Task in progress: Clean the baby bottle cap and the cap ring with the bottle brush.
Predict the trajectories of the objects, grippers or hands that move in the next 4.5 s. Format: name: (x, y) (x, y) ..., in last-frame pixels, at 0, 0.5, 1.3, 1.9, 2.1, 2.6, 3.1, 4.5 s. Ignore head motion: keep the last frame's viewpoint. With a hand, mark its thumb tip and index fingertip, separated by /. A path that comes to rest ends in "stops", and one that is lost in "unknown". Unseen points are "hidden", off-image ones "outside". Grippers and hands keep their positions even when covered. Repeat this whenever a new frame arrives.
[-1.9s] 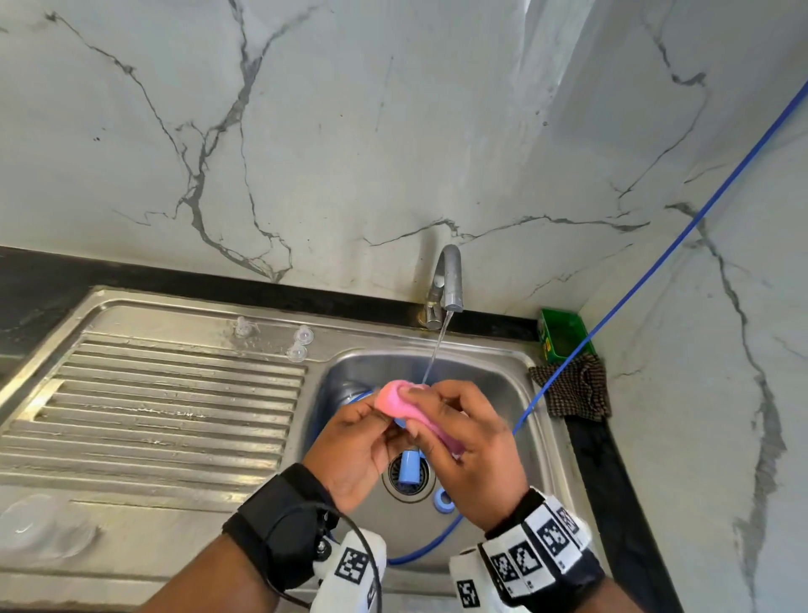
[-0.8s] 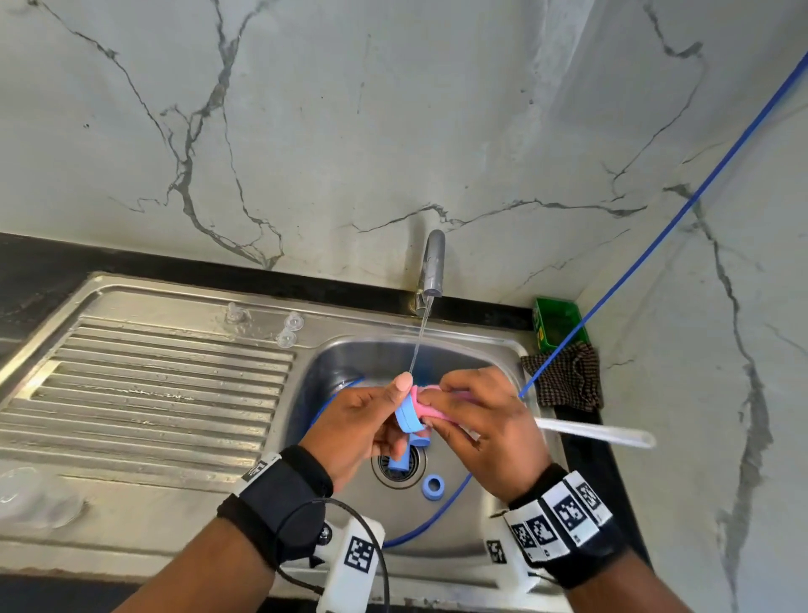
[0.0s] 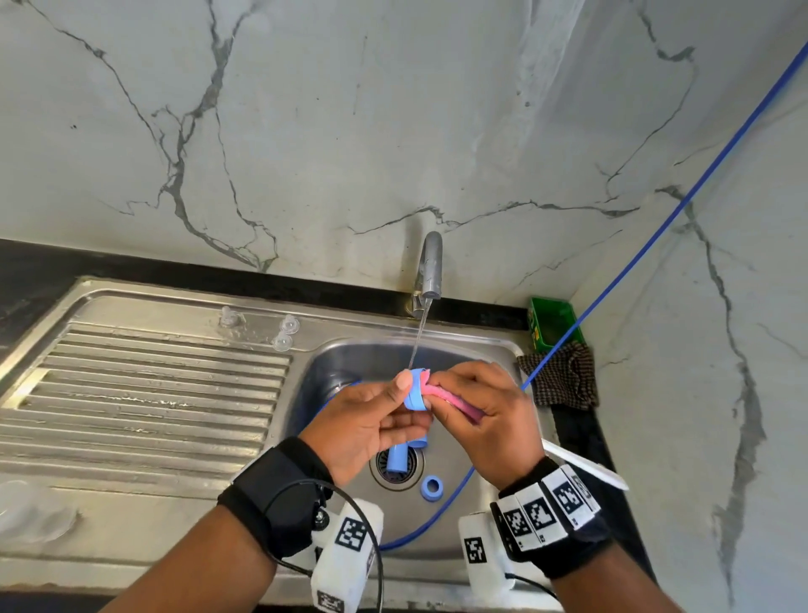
pink sponge bottle brush with white handle: (452, 399) (468, 393) (450, 393) (470, 384) (473, 381) (473, 374) (482, 372) (398, 405)
periwinkle blue cap ring: (415, 389) (431, 383) (416, 379) (408, 350) (412, 347) (416, 329) (421, 321) (223, 353)
left hand: (407, 382)/(430, 387) (432, 397)/(435, 362) (418, 378)/(423, 364) (399, 347)/(415, 346) (404, 343)/(421, 344) (407, 326)/(426, 326) (411, 322)/(432, 320) (224, 366)/(215, 333)
right hand: (433, 396)/(429, 376) (441, 385)/(441, 378) (429, 387)/(426, 376) (463, 379)/(463, 381) (465, 376)/(465, 377) (467, 371)/(466, 366) (476, 370)/(476, 363) (387, 403)/(389, 398)

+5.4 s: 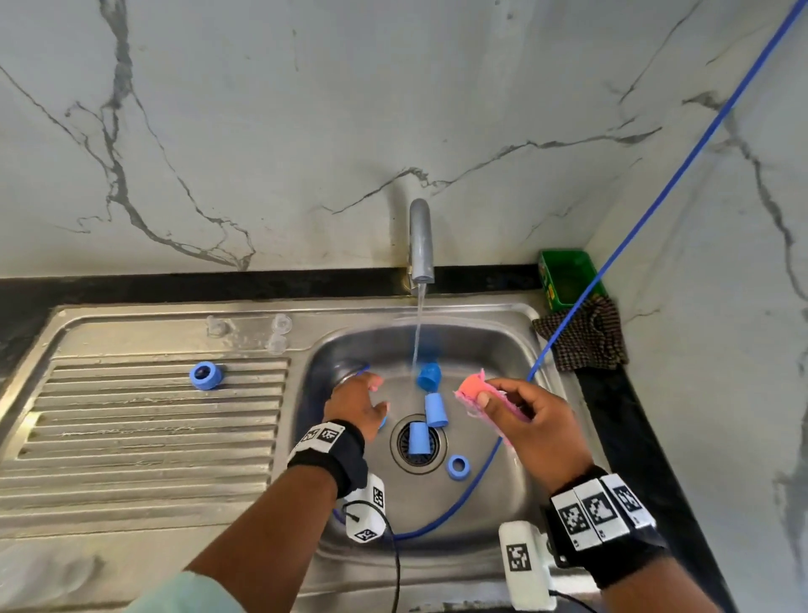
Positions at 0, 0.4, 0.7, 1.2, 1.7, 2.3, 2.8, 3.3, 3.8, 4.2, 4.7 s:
pink sponge bottle brush with white handle: (490, 398) (488, 371) (476, 370) (492, 360) (504, 384) (445, 435) (465, 424) (477, 426) (472, 432) (438, 445) (462, 446)
sky blue cap ring: (383, 422) (383, 422) (379, 421) (411, 363) (412, 368) (411, 397) (436, 398) (451, 381) (436, 398) (414, 409) (430, 430)
left hand: (385, 402)/(379, 382) (383, 427)/(374, 396) (379, 428)/(380, 403) (418, 372)/(414, 349) (428, 389)/(418, 353) (432, 423)/(422, 387) (436, 381)/(440, 406) (472, 404)/(466, 396) (436, 432)/(448, 370) (428, 453)/(422, 387) (431, 405)/(442, 446)
right hand: (481, 394)/(481, 388) (478, 369)/(477, 362) (468, 368)/(469, 363) (484, 359)/(486, 355) (499, 377)/(495, 369) (428, 399)/(415, 403) (442, 410)/(428, 403) (479, 379)/(451, 389) (459, 384)/(456, 426) (421, 405)/(417, 425) (432, 449)/(422, 430)

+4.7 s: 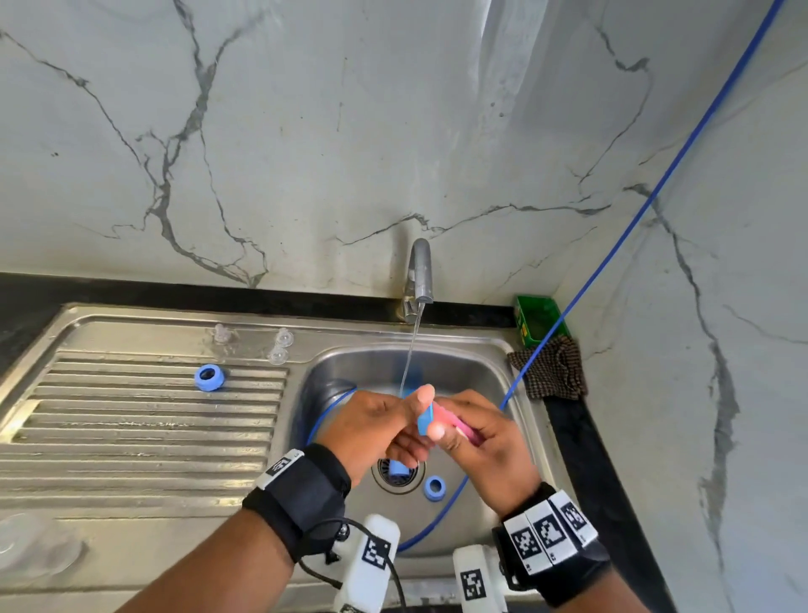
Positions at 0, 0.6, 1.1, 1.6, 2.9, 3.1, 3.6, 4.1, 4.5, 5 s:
pink sponge bottle brush with white handle: (454, 423) (473, 422) (487, 382) (440, 406) (451, 412) (458, 402) (474, 395) (465, 402) (479, 399) (467, 415)
sky blue cap ring: (425, 418) (450, 396) (427, 394) (415, 424) (411, 423) (416, 412) (434, 406) (430, 421) (438, 417) (439, 429)
left hand: (432, 389)/(436, 428) (460, 380)/(452, 397) (426, 399)/(418, 381) (414, 410)/(424, 413) (425, 419)/(430, 411) (423, 422)/(423, 416) (436, 421)/(437, 408) (433, 429)/(439, 415) (438, 441)/(442, 425) (444, 435)/(444, 430)
right hand: (432, 423)/(422, 411) (463, 386)/(448, 399) (474, 385)/(467, 367) (438, 410)/(423, 385) (440, 413)/(431, 386) (446, 408)/(439, 384) (467, 402)/(456, 382) (458, 408)/(444, 398) (471, 404)/(455, 386) (467, 416)/(451, 409)

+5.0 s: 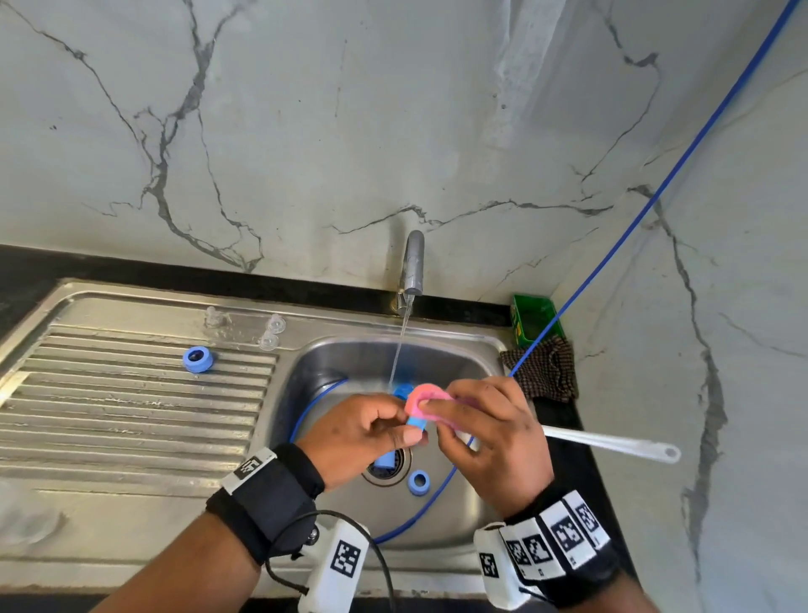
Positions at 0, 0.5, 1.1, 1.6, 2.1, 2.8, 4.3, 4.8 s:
pink sponge bottle brush with white handle: (444, 409) (449, 401) (449, 407) (433, 411) (438, 394) (441, 372) (473, 367) (477, 372)
sky blue cap ring: (417, 422) (416, 413) (418, 420) (397, 398) (410, 402) (387, 371) (409, 308) (406, 317)
left hand: (421, 429)/(423, 424) (426, 428)/(421, 420) (432, 447)/(419, 356) (416, 430)/(418, 381) (421, 425)/(423, 394) (400, 398)/(390, 366) (397, 314)/(407, 310) (396, 320)/(407, 318)
right hand: (445, 410)/(428, 403) (447, 407)/(433, 393) (441, 416)/(432, 379) (427, 417)/(417, 386) (427, 400)/(423, 369) (438, 373)/(433, 349) (466, 375)/(469, 346) (469, 379)/(471, 351)

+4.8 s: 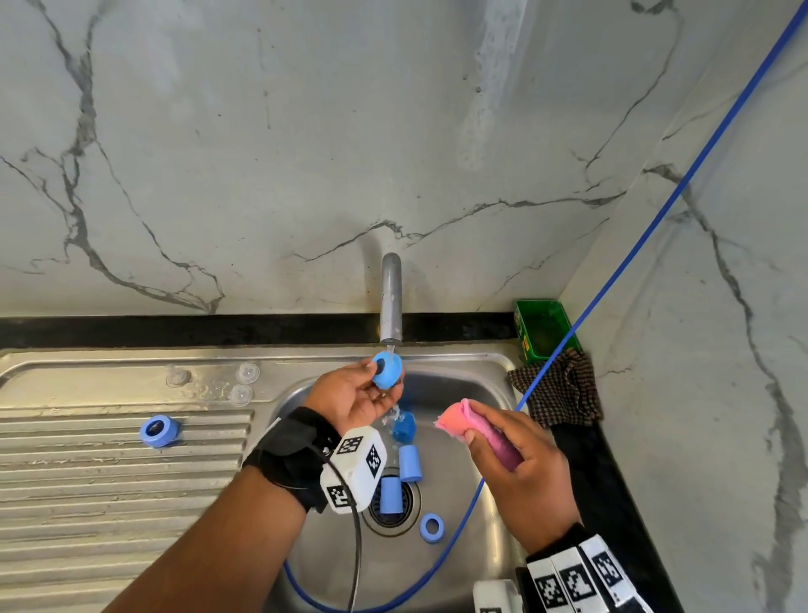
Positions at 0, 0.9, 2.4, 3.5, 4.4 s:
pink sponge bottle brush with white handle: (481, 431) (447, 465) (500, 455) (489, 433) (423, 482)
sky blue cap ring: (386, 369) (317, 461) (179, 455) stops
small light blue cap ring: (432, 527) (432, 527) (432, 527) (390, 415) (391, 498)
left hand: (379, 366)/(392, 359) (326, 464)/(325, 447) (400, 492)/(400, 484) (394, 419)/(393, 408) (388, 516)/(393, 498)
right hand: (471, 438)/(470, 405) (439, 472)/(431, 438) (491, 461)/(489, 429) (481, 440)/(479, 408) (415, 492)/(401, 452)

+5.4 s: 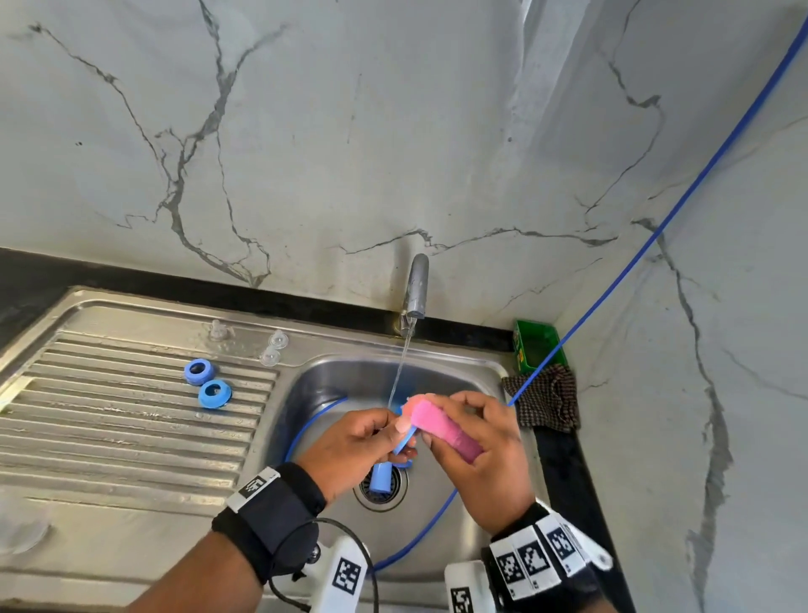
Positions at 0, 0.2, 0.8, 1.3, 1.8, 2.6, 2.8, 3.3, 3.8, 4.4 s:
pink sponge bottle brush with white handle: (443, 427) (444, 427) (421, 435) (389, 431) (429, 423) (435, 421) (423, 425) (409, 432) (441, 428) (422, 433)
small light blue cap ring: (405, 437) (412, 439) hidden hidden (394, 433) (404, 433) (388, 437) (383, 443) (416, 439) (383, 431)
left hand: (403, 423)/(411, 438) (418, 418)/(418, 432) (402, 439)/(411, 425) (388, 435)/(393, 422) (409, 442)/(415, 424) (402, 438)/(403, 442) (391, 443)/(395, 441) (385, 434)/(394, 430) (416, 438)/(425, 432) (397, 439)/(400, 405)
right hand: (427, 436)/(432, 397) (434, 430)/(429, 401) (415, 437)/(411, 411) (381, 434)/(384, 402) (415, 424)/(413, 408) (422, 422)/(411, 405) (412, 425)/(406, 407) (397, 431)/(396, 411) (432, 425)/(425, 408) (414, 431)/(412, 408)

